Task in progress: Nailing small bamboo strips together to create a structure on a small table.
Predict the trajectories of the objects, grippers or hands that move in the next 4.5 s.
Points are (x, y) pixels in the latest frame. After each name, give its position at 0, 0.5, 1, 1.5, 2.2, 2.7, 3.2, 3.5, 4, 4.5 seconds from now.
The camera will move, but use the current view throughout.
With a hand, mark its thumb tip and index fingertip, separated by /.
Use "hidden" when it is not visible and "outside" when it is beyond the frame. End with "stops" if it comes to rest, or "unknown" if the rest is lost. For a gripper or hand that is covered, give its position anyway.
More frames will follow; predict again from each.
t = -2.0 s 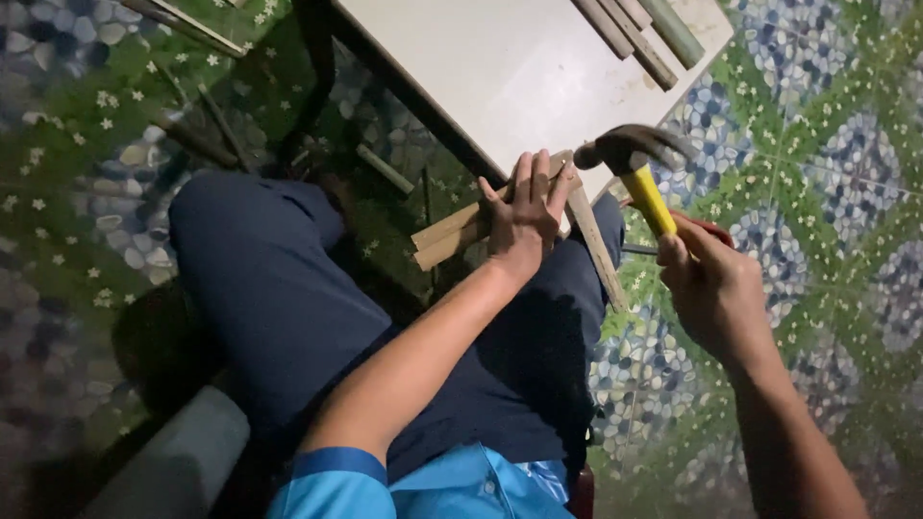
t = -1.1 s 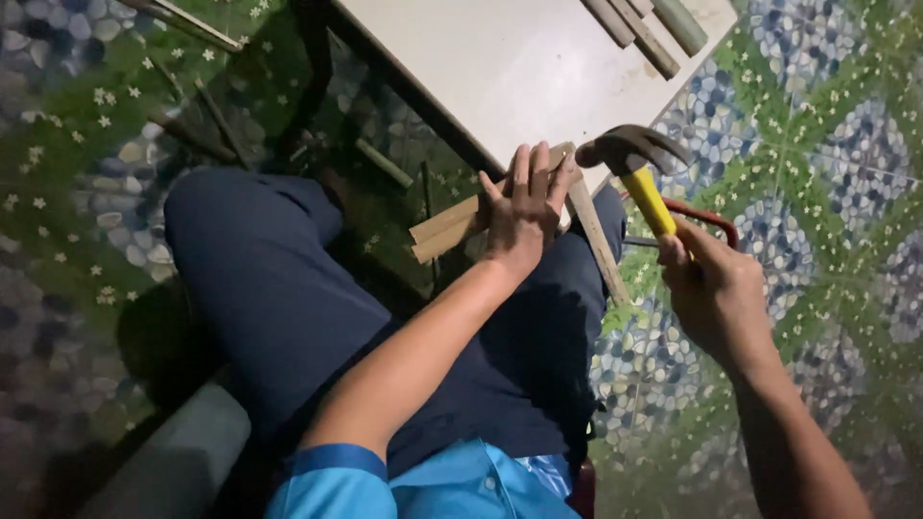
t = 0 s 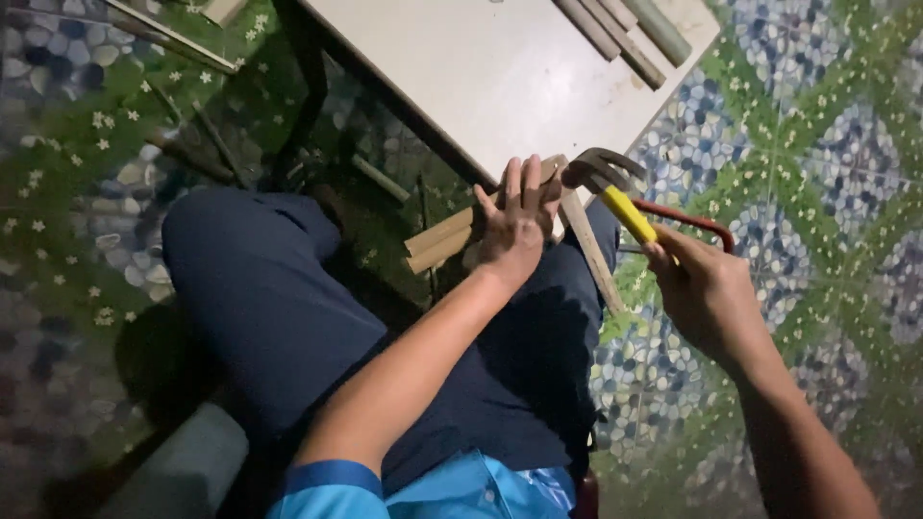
claw hammer with yellow and black handle: (629, 213) (626, 207) (641, 205) (632, 214) (638, 232) (625, 241) (624, 248) (623, 256) (604, 274) (589, 259)
single flat bamboo strip: (480, 232) (481, 231) (482, 226) (484, 229) (486, 226) (489, 224) (517, 223) (551, 248) (513, 297) (500, 324)
left hand: (544, 209)/(560, 169) (542, 202)/(564, 170) (539, 202)/(569, 170) (545, 206)/(570, 171) (552, 198)/(567, 169) (554, 197)/(553, 165) (560, 208)/(562, 189) (574, 242)/(570, 218) (495, 236)/(506, 237) (499, 255)/(520, 294)
right hand: (652, 250)/(648, 222) (653, 247)/(646, 225) (667, 247)/(656, 225) (654, 252)/(648, 227) (615, 263)/(640, 243) (586, 273)/(608, 265) (599, 273)/(615, 266) (596, 287)/(609, 273) (578, 302)/(590, 290) (579, 286)/(590, 268)

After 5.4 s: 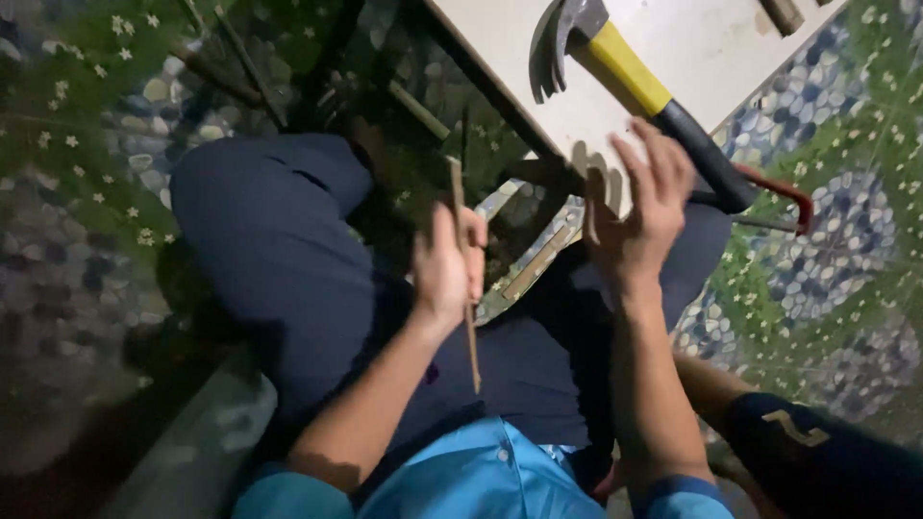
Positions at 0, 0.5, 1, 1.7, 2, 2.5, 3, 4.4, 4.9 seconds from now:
claw hammer with yellow and black handle: (646, 89) (641, 57) stops
single flat bamboo strip: (466, 274) (256, 216) (194, 151) (152, 117) (152, 142) (152, 185) (171, 203) (172, 178) (192, 211)
short greenish bamboo piece: (418, 110) (418, 110) (418, 110) (418, 114) (411, 99) (444, 188) (481, 167) stops
left hand: (438, 207)/(483, 247) (213, 207)/(266, 203) (133, 119)/(224, 139) (157, 122)/(215, 140) unknown
right hand: (614, 163)/(625, 138) (657, 87)/(672, 48) (480, 185)/(464, 162) (447, 123)/(454, 130) (440, 131)/(440, 133) (464, 202)/(462, 208) (476, 235)/(480, 230) (463, 198)/(459, 202) (515, 228)/(465, 195)

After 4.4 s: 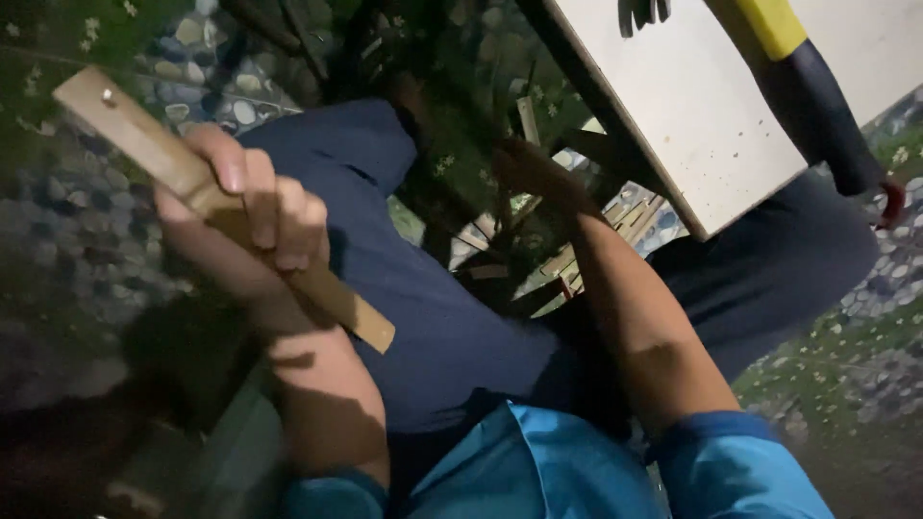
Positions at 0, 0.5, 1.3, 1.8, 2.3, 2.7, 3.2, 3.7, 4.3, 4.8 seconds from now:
single flat bamboo strip: (228, 212) (248, 242) (297, 244) (389, 268) (598, 261) (603, 279) (587, 284) (590, 284) (624, 363) (575, 300)
V-shaped pair of nailed bamboo strips: hidden (548, 363) (834, 176) (776, 64) (780, 52) (797, 0) outside outside stops
left hand: (172, 165)/(237, 195) (152, 182)/(250, 193) (208, 175)/(301, 186) (360, 165)/(419, 200) (654, 160)/(633, 209) (646, 176)/(655, 229) (626, 179)/(641, 225) (628, 191)/(640, 236) (663, 233)/(664, 309) (586, 214)/(597, 262)
right hand: (508, 170)/(502, 174) (595, 277)/(538, 229) outside (849, 175)/(810, 183) (867, 163)/(818, 171) (888, 130)/(830, 135) outside/(890, 34) (693, 222)/(717, 191) (733, 243)/(733, 250) (683, 266)/(684, 273)

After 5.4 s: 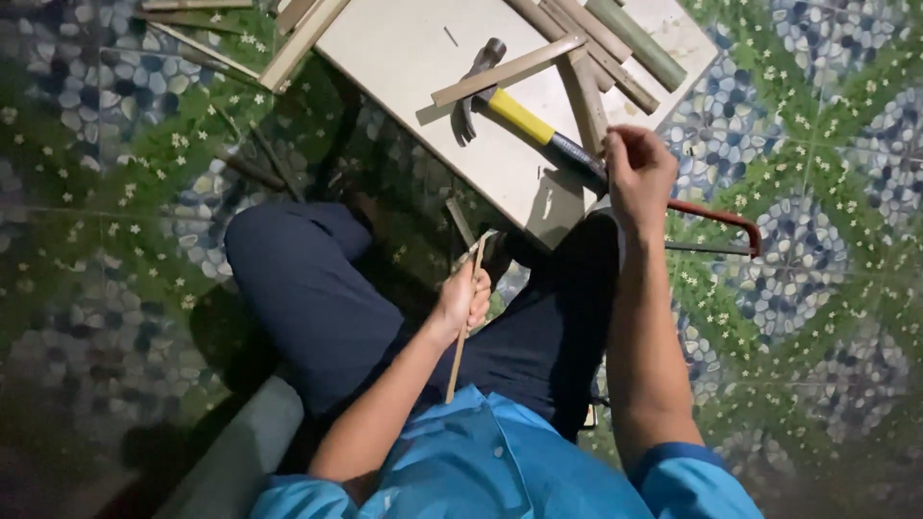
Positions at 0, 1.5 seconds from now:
single flat bamboo strip: (466, 320) (482, 272)
right hand: (608, 136)/(608, 130) (521, 226)/(521, 197)

